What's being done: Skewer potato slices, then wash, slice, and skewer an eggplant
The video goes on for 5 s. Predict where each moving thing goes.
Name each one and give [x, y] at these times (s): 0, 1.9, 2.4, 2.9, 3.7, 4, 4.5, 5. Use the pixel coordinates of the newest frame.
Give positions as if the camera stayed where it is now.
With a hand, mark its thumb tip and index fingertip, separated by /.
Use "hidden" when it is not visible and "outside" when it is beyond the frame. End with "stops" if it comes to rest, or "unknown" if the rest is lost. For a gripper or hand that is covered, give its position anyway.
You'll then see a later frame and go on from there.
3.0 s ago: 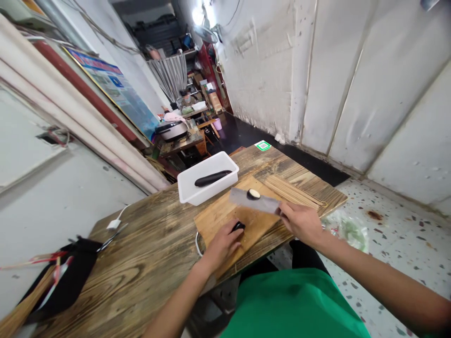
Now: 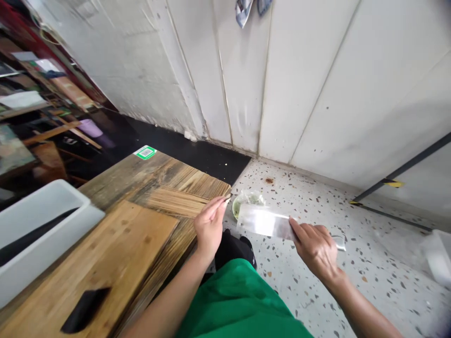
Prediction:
steel cleaver: [273, 224] hidden [128, 225] [103, 245] [113, 249] [114, 246] [117, 247] [104, 252]
short eggplant piece: [85, 310] [76, 306] [91, 267] [88, 261] [99, 268] [99, 266] [106, 268] [104, 268]
left hand: [229, 206]/[230, 201] [88, 299]/[72, 289] [101, 261]/[87, 256] [88, 269]/[97, 254] [91, 284]/[111, 264] [92, 284]/[111, 261] [101, 287]/[115, 259] [102, 284]/[115, 258]

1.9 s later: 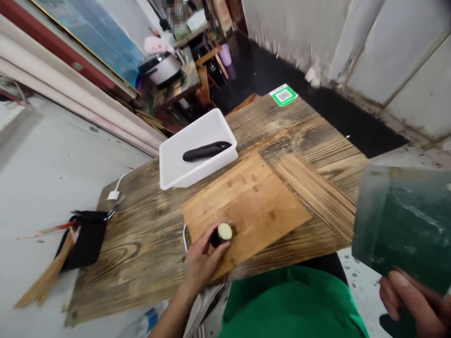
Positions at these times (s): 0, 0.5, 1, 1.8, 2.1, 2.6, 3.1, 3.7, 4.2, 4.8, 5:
steel cleaver: hidden [276, 207] [253, 217] [257, 222] [258, 220] [259, 221] [248, 218] [232, 209] [257, 229] [262, 227] [263, 228]
short eggplant piece: [220, 236] [235, 219] [234, 213] [238, 221] [238, 220] [241, 223] [240, 223] [240, 222] hidden hidden hidden
left hand: [228, 242]/[221, 224] [242, 219]/[233, 206] [236, 225]/[241, 211] [234, 236]/[246, 225] [235, 237]/[247, 223] [237, 239]/[249, 221] [239, 239]/[249, 221] [237, 236]/[247, 218] [242, 240]/[252, 224] [240, 241]/[248, 223] [240, 243]/[249, 222]

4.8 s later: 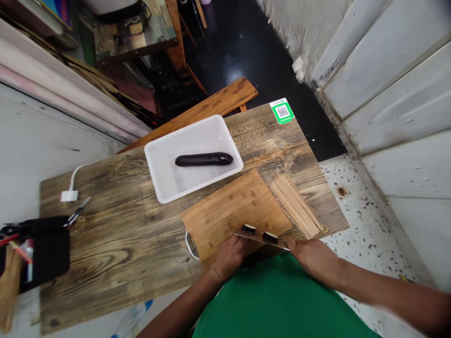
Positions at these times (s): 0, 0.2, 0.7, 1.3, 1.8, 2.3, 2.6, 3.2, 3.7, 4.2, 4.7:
steel cleaver: [265, 242] [266, 243] [261, 241] [259, 236] [243, 226] [264, 238] [262, 238] [255, 234] [238, 223] [256, 233] [245, 230]
right hand: [297, 249]/[292, 252] [298, 250]/[294, 253] [291, 247]/[286, 248] [288, 243]/[281, 241] [274, 232]/[270, 232] [298, 247]/[293, 248] [294, 245]/[289, 245] [282, 241]/[278, 241] [259, 229]/[261, 228] [278, 243]/[282, 244] [266, 241]/[269, 240]

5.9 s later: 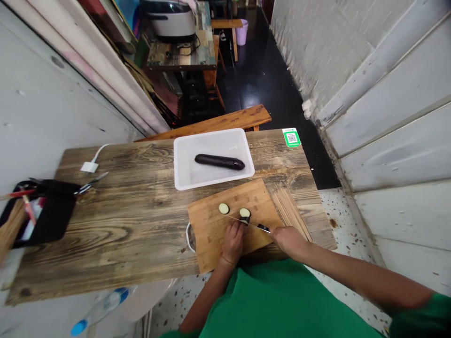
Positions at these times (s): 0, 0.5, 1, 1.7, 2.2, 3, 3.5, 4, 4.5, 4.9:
steel cleaver: [252, 225] [252, 227] [236, 223] [402, 238] [384, 241] [241, 226] [244, 206] [254, 235] [254, 236] [250, 235]
short eggplant piece: [242, 224] [241, 226] [231, 230] [288, 238] [332, 244] stops
long dark eggplant: [220, 161] [220, 161] [220, 161] [220, 161] [220, 161] [207, 169] [212, 240] [211, 239] stops
round eggplant slice: [224, 208] [224, 208] [224, 208] [224, 208] [224, 208] [224, 208] [230, 195] stops
round eggplant slice: hidden hidden [229, 213] [229, 213] [229, 213] [229, 213] [238, 198] stops
round eggplant slice: [245, 213] [245, 213] [245, 213] [245, 213] [245, 213] [245, 213] [249, 204] stops
round eggplant slice: hidden hidden [251, 217] [251, 217] [251, 217] [251, 217] [256, 206] stops
left hand: [241, 231]/[246, 222] [239, 233]/[243, 224] [231, 235]/[233, 230] [350, 266]/[354, 267] [266, 179]/[267, 175] [216, 177]/[221, 160] [221, 241]/[232, 223] [230, 237]/[230, 230] [232, 236]/[234, 229] [232, 236]/[234, 230]
right hand: [272, 234]/[273, 235] [275, 234]/[273, 234] [261, 226]/[258, 224] [418, 276]/[406, 280] [380, 267]/[376, 269] [260, 232]/[261, 233] [260, 215]/[261, 216] [284, 252]/[278, 249] [283, 254]/[277, 253] [277, 253]/[272, 251]

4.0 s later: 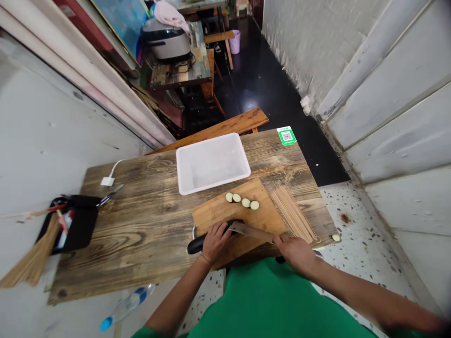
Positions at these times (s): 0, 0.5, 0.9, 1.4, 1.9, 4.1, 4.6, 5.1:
steel cleaver: [254, 232] [253, 232] [250, 232] [239, 223] [241, 220] [234, 221] [240, 234] [237, 232]
right hand: [283, 246]/[277, 243] [282, 248]/[277, 248] [276, 247]/[273, 246] [265, 242]/[261, 238] [262, 235]/[258, 232] [258, 239]/[254, 236] [268, 255]/[263, 252] [254, 245]/[252, 243]

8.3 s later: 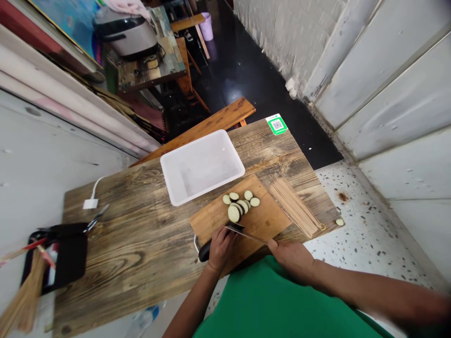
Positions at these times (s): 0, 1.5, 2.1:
steel cleaver: [249, 236] [241, 236] [232, 232]
right hand: [281, 253]/[275, 250] [273, 250]/[263, 243] [262, 245]/[257, 242]

